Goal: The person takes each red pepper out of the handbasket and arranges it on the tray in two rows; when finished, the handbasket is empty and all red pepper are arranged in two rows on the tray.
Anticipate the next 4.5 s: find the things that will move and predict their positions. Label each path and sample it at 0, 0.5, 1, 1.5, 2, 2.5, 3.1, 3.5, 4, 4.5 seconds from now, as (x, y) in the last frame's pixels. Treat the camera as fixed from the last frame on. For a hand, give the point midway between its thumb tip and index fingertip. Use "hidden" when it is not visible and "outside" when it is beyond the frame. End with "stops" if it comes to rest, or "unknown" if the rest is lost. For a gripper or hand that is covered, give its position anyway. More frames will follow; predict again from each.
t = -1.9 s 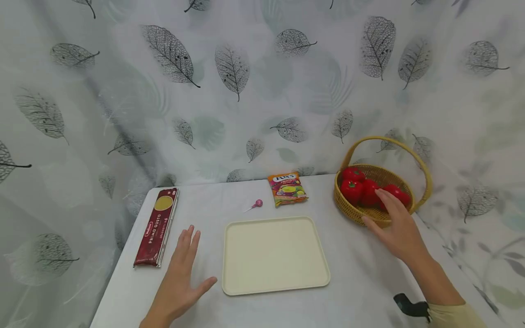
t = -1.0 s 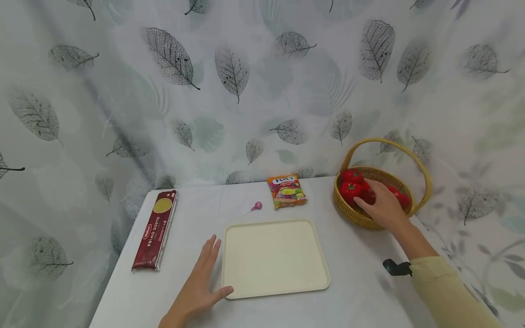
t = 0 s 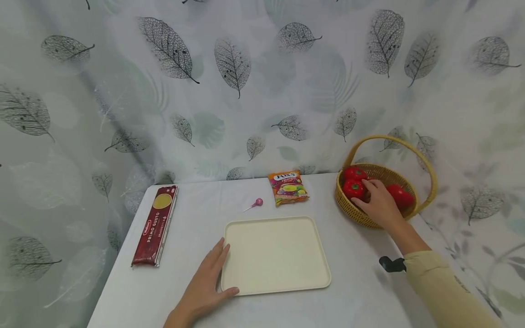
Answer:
red bell pepper: (354, 189) (354, 191) (355, 190) (358, 185) (357, 184) (350, 182) (334, 187) (320, 191) (302, 197) (286, 204)
right hand: (360, 191) (360, 192) (361, 191) (365, 184) (364, 182) (358, 180) (341, 186) (327, 192) (307, 197) (293, 202)

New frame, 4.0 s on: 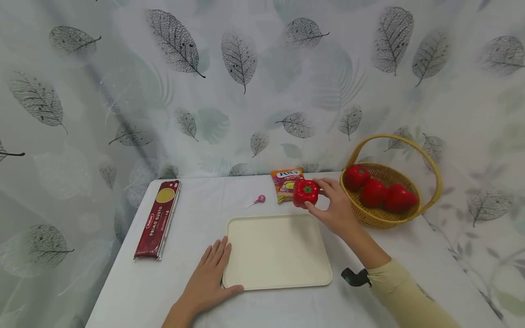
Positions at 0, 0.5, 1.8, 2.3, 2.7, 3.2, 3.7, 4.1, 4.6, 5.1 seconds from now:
red bell pepper: (306, 193) (290, 200) (253, 212) (246, 218) stops
right hand: (311, 194) (296, 199) (257, 210) (249, 217) (247, 219) (247, 220) (247, 219) (249, 218) (256, 214) (271, 211)

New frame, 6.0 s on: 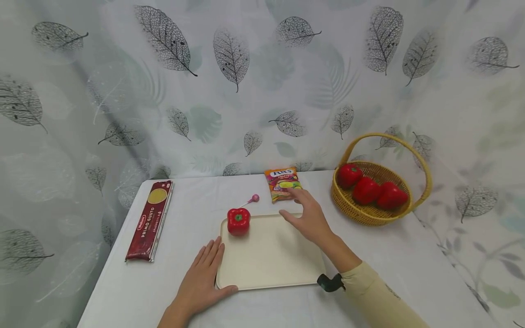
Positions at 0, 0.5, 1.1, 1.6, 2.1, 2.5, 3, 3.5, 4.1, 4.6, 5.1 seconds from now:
right hand: (285, 201) (298, 195) (314, 193) (335, 189) (357, 184) (365, 183) (368, 187) (366, 191) (367, 191) (367, 191) (368, 186)

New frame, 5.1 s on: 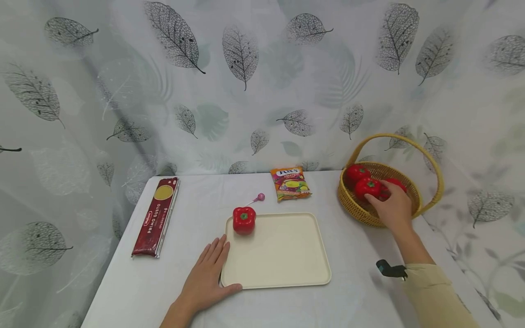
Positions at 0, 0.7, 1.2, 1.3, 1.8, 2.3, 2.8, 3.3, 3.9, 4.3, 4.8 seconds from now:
red bell pepper: (367, 190) (364, 183) (353, 183) (351, 184) (339, 189) (330, 194) (317, 203) (308, 207) (302, 215) stops
right hand: (377, 188) (374, 182) (363, 182) (360, 183) (348, 189) (339, 193) (325, 202) (315, 207) (308, 214) stops

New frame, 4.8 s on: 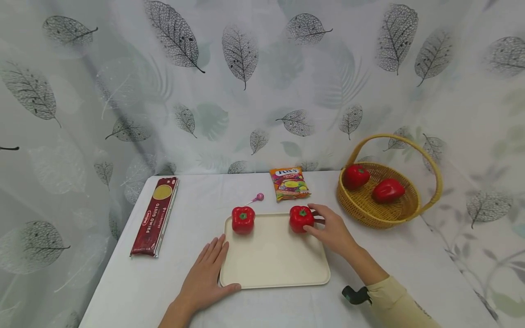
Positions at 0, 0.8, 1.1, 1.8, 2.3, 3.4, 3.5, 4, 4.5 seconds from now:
right hand: (308, 217) (307, 216) (311, 212) (326, 200) (341, 190) (364, 171) stops

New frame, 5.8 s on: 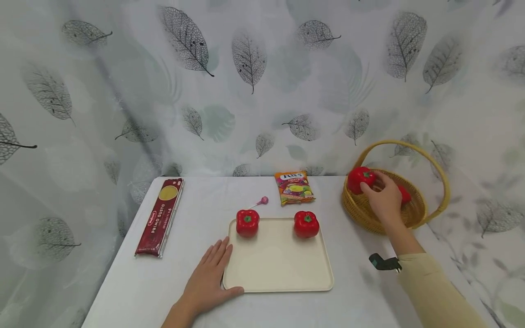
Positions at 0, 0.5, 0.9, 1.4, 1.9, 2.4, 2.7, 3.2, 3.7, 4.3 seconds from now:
red bell pepper: (362, 180) (350, 182) (340, 188) (326, 197) (299, 215) (275, 231) (259, 243) (247, 256) (245, 261) (245, 261)
right hand: (371, 174) (362, 179) (353, 185) (338, 194) (308, 214) (282, 231) (266, 242) (252, 254) (251, 258) (251, 258)

